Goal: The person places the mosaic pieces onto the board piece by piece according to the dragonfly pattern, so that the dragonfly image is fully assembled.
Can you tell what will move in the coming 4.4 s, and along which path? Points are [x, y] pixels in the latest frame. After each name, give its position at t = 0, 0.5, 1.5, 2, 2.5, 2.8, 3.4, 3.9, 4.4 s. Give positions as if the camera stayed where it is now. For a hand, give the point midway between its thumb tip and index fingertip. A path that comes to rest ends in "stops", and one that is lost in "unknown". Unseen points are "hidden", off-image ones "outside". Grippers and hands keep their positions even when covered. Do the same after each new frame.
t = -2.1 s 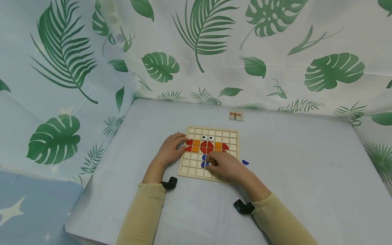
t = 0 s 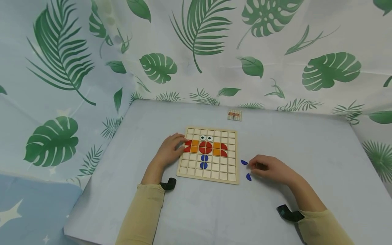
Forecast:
blue semicircle mosaic piece: [249, 178] [249, 178] [248, 176] [248, 175] [244, 171] [235, 167] [213, 161] [201, 166] [200, 172]
right hand: [256, 169] [255, 176] [255, 175] [254, 175] [252, 170] [242, 168] [220, 162] [208, 167] [206, 172]

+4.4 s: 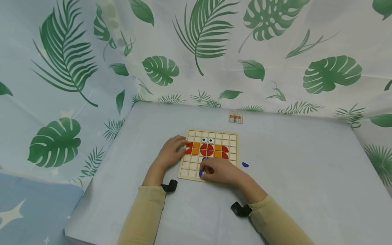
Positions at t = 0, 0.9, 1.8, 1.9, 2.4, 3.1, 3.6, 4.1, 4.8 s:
right hand: [207, 174] [207, 175] [218, 160] [224, 157] [250, 155] [252, 161] stops

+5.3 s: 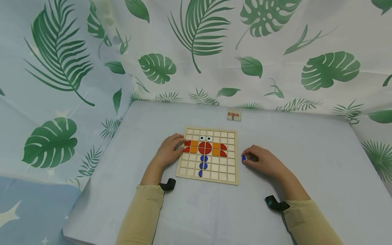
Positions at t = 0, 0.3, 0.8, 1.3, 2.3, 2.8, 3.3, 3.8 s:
blue semicircle mosaic piece: [244, 158] [243, 157] [226, 161] [208, 165] [204, 173] stops
right hand: [249, 159] [248, 158] [232, 162] [215, 167] [211, 173] [212, 172] [214, 168] [214, 162]

